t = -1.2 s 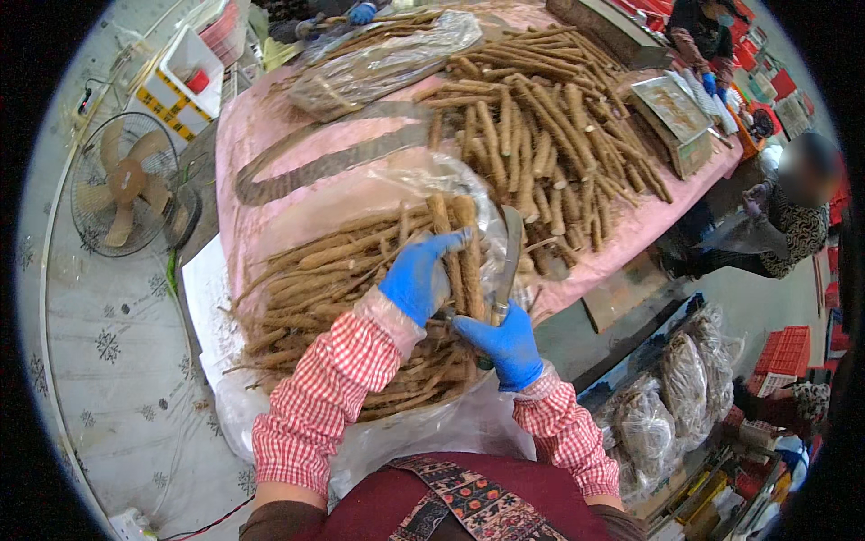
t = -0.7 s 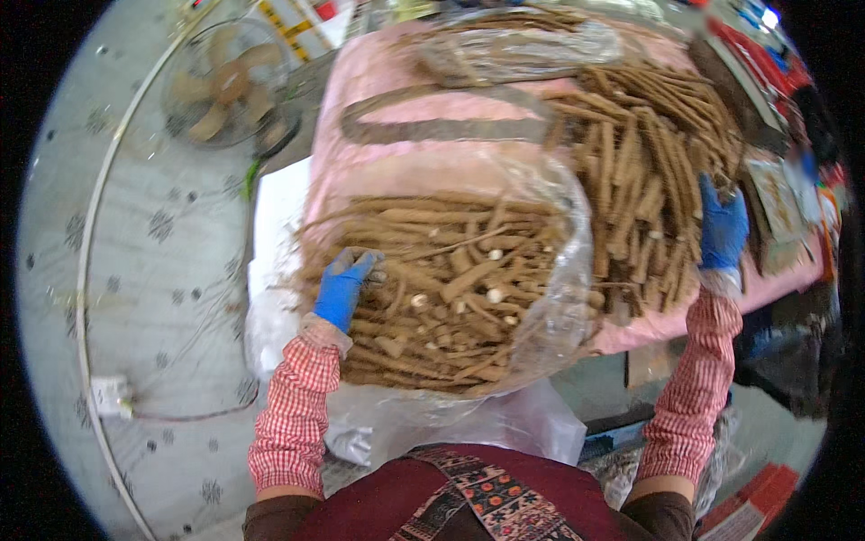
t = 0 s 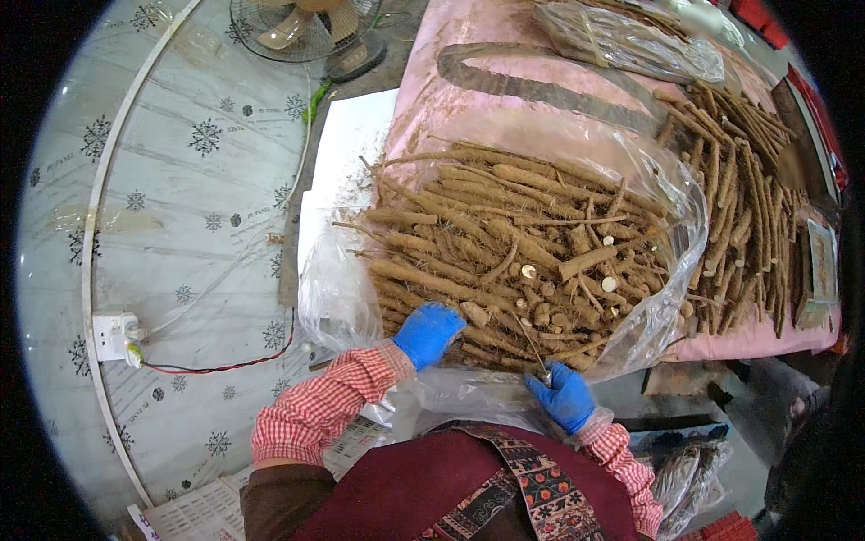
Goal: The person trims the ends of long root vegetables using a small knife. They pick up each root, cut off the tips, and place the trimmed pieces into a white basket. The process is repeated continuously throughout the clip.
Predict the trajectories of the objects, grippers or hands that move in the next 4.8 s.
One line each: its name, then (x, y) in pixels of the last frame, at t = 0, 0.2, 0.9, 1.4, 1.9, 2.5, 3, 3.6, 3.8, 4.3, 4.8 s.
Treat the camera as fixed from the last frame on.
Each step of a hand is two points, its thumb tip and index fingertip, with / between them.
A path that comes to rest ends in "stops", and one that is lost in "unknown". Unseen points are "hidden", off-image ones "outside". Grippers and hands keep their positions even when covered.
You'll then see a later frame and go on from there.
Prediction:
small curved knife: (537, 354) (563, 347) (578, 324) (571, 325) (541, 343) (561, 341) (584, 331) (595, 337) (605, 337) (606, 335) (599, 320)
long thick brown root: (422, 298) (428, 286) (495, 286) (501, 299) (506, 268) (515, 267) (526, 278) (533, 271) (556, 269) (551, 270) (538, 284)
left hand: (457, 338)/(455, 328) (460, 333)/(461, 321) (488, 300)/(490, 275) (497, 312)/(505, 287) (494, 204)/(515, 202) (453, 197)/(471, 240) (471, 222)/(492, 238) (504, 272)/(508, 303) (508, 295)/(502, 316) (492, 237)/(499, 263) (530, 322)/(538, 309)
right hand: (528, 381)/(539, 374) (547, 373)/(554, 367) (566, 320)/(577, 327) (560, 319)/(569, 323) (495, 359)/(513, 347) (506, 367)/(518, 357) (531, 361)/(533, 359) (537, 356)/(549, 362) (538, 353)/(549, 354) (544, 361)/(547, 344) (565, 344)/(559, 351)

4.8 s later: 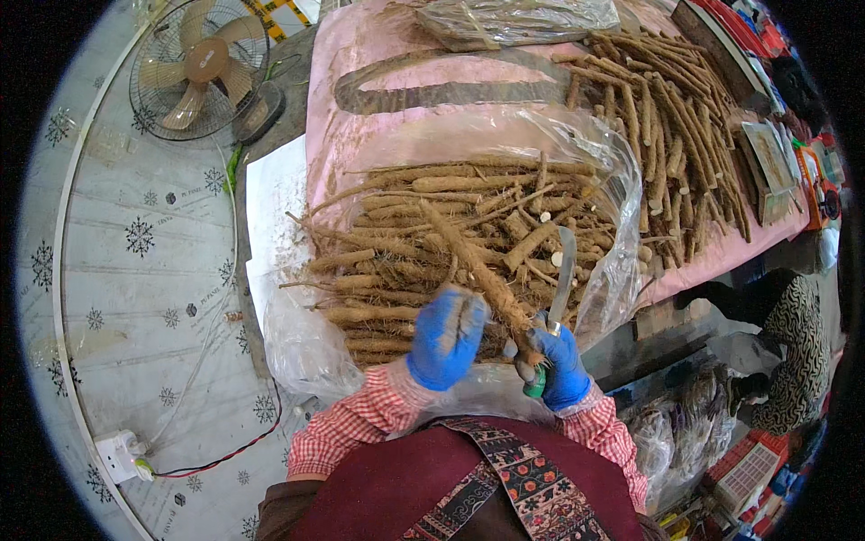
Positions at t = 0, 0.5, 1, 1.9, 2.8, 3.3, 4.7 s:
small curved knife: (560, 298) (579, 309) (527, 302) (698, 241) (518, 358) (528, 257) hidden
long thick brown root: (488, 284) (498, 314) (487, 327) hidden hidden hidden hidden
clear plastic bag of untrimmed roots: (451, 254) (451, 254) (451, 254) (451, 254) (455, 253) (481, 207) (481, 234)
left hand: (492, 323)/(495, 308) (509, 335)/(494, 307) (496, 344)/(489, 310) (515, 352)/(497, 320) (399, 345)/(404, 325) (289, 248)/(313, 233) (502, 332)/(504, 310)
right hand: (534, 332)/(531, 339) (557, 314)/(562, 319) (530, 324)/(543, 324) (660, 244)/(666, 246) (514, 377)/(522, 353) (518, 281)/(532, 249) (570, 335)/(577, 324)

